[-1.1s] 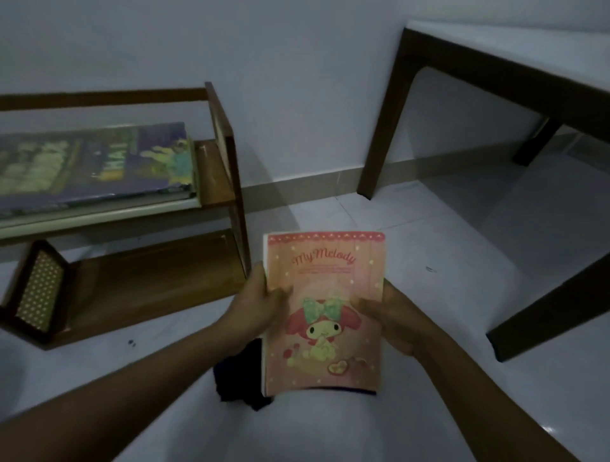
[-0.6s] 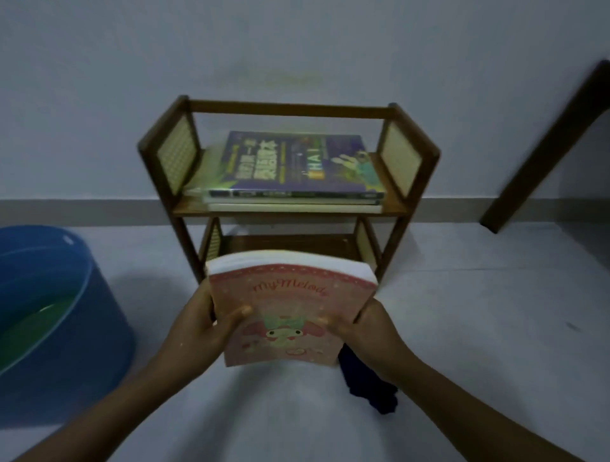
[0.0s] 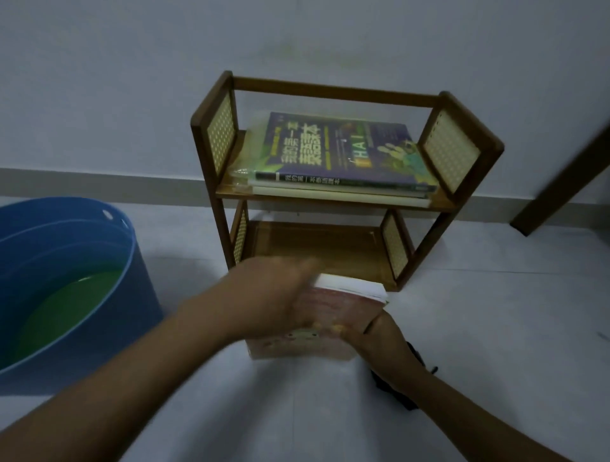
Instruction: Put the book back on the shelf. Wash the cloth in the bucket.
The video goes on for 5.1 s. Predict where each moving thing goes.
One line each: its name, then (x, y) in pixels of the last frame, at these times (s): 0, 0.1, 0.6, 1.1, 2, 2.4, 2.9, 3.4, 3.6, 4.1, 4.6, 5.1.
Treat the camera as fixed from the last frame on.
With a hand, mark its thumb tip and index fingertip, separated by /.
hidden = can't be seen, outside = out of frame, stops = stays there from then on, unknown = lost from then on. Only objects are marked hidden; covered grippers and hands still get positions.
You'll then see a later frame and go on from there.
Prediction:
stack of books with pink My Melody cover: (310, 319) (312, 320) (293, 322) (284, 344) (315, 251) stops
dark navy cloth: (400, 392) (400, 392) (400, 392) (400, 392) (400, 392) (400, 392) (391, 371) (364, 347) (341, 305) (29, 401) outside outside
left hand: (323, 298)/(326, 266) (322, 283)/(319, 272) (236, 316)/(235, 309) (222, 347)/(224, 347) (246, 245)/(254, 225) (299, 284)/(289, 235) (296, 310)/(288, 276) (360, 325)/(356, 310) (331, 277)/(334, 273) (71, 309)/(116, 296) outside outside
right hand: (332, 320)/(337, 299) (331, 330)/(340, 298) (358, 335)/(356, 324) (351, 355)/(350, 348) (368, 254)/(365, 240) (351, 283)/(362, 258) (378, 349)/(384, 326) (357, 322)/(356, 314) (354, 272)/(336, 271) (106, 271)/(51, 286) outside outside/(7, 316)

